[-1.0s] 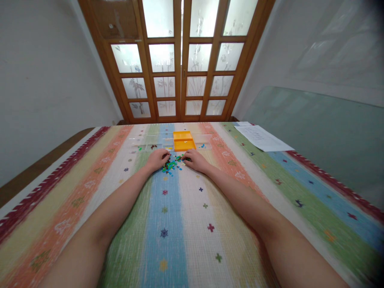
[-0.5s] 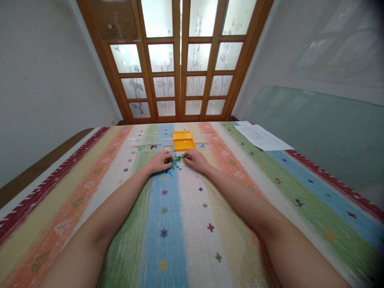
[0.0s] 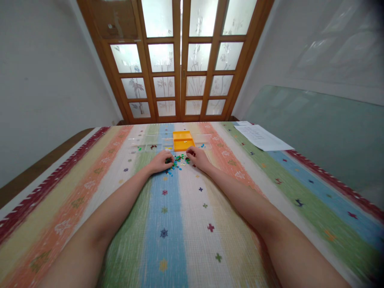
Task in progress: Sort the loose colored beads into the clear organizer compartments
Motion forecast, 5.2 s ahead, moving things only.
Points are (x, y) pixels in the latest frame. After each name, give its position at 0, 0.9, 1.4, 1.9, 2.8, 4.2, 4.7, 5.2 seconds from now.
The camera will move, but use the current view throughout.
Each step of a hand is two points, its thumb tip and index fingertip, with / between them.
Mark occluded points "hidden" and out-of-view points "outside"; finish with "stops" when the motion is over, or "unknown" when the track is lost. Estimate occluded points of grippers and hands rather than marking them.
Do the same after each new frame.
left hand: (172, 164)/(173, 164) (167, 154)/(169, 151) (147, 144)/(147, 143) (143, 145)/(144, 143) (168, 158)/(173, 158) (138, 145)/(141, 141) (148, 146)/(152, 145) (164, 159)/(166, 159)
right hand: (188, 155)/(187, 155) (200, 144)/(199, 142) (198, 146)/(196, 144) (197, 147)/(194, 145) stops

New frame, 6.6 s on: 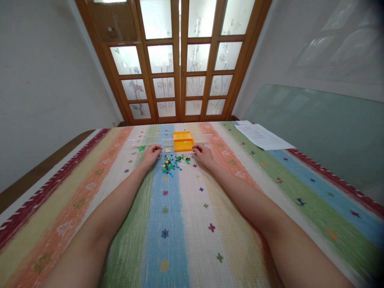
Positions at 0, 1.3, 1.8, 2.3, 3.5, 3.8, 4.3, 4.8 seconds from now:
left hand: (161, 151)/(162, 150) (166, 154)/(168, 153) (165, 156)/(167, 156) (166, 158)/(168, 158) (167, 154)/(168, 154) (166, 154)/(167, 153) (155, 148)/(156, 146) (140, 145)/(140, 144)
right hand: (195, 149)/(192, 149) (183, 164)/(183, 165) (189, 154)/(189, 155) (192, 150)/(190, 146) (190, 153)/(187, 150) (190, 152)/(187, 150) (191, 152)/(188, 153) (187, 156)/(184, 158)

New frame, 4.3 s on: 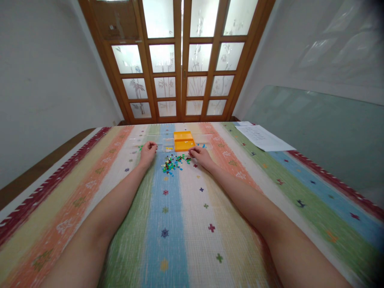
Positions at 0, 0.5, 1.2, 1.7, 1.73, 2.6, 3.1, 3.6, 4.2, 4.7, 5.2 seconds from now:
left hand: (156, 147)/(156, 146) (140, 144)/(140, 143) (151, 146)/(154, 145) (170, 158)/(174, 156) (170, 158)/(174, 156) (166, 155)/(172, 154) (155, 148)/(161, 146) (157, 149)/(160, 146) (161, 164)/(163, 165) (165, 162)/(163, 163) (167, 158)/(164, 159)
right hand: (191, 152)/(189, 153) (188, 156)/(185, 157) (185, 159)/(181, 159) stops

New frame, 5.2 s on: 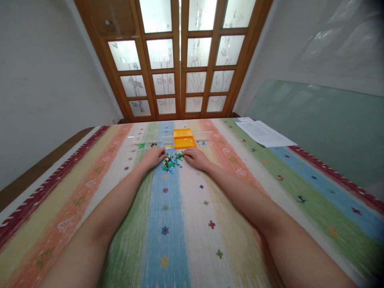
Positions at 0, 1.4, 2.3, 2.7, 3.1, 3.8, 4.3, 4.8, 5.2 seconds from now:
left hand: (166, 156)/(164, 157) (167, 155)/(170, 155) (166, 152)/(170, 152) (155, 147)/(159, 145) (154, 147)/(157, 146) (161, 149)/(164, 148) (171, 156)/(174, 157) (173, 159)/(177, 160) (172, 158)/(176, 159)
right hand: (185, 156)/(182, 157) (178, 152)/(174, 150) (183, 147)/(179, 146) (176, 155)/(175, 156) (176, 155)/(175, 157) (175, 155)/(174, 157) (177, 151)/(174, 152) (185, 143)/(182, 143) (183, 145)/(181, 148)

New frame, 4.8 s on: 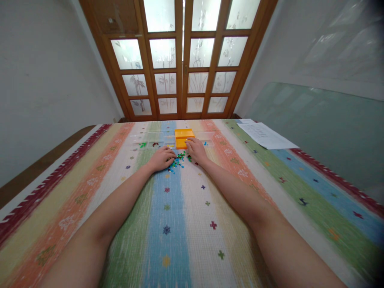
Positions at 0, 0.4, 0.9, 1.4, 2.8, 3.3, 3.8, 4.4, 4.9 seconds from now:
left hand: (174, 159)/(178, 160) (174, 158)/(178, 159) (173, 157)/(176, 159) (171, 153)/(174, 153) (169, 154)/(171, 154) (165, 151)/(167, 151) (154, 144)/(154, 140) (161, 147)/(163, 144) (174, 164)/(178, 153)
right hand: (187, 143)/(184, 143) (185, 145)/(182, 148) (187, 148)/(187, 152) (187, 155)/(187, 156) (192, 142)/(191, 142) (194, 144)/(191, 143) (186, 151)/(183, 151) (185, 155)/(182, 154) (191, 161)/(188, 158)

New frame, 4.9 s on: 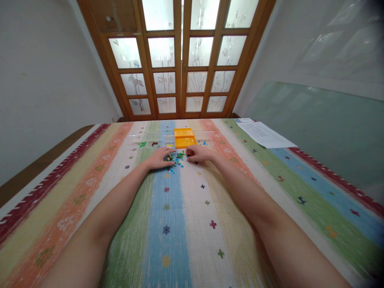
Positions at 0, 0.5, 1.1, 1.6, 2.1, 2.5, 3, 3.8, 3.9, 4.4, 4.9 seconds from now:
pile of small colored beads: (176, 159) (179, 158) (180, 156) (177, 158) (176, 156) (176, 156) (181, 155) stops
right hand: (190, 161)/(188, 157) (187, 157)/(187, 156) (186, 154)/(186, 153) (181, 162)/(185, 156) (184, 155)/(185, 153) (179, 158)/(181, 152) (187, 155)/(185, 154) (189, 153)/(188, 153) (190, 154)/(187, 154) (185, 156)/(184, 156) (196, 141)/(196, 142)

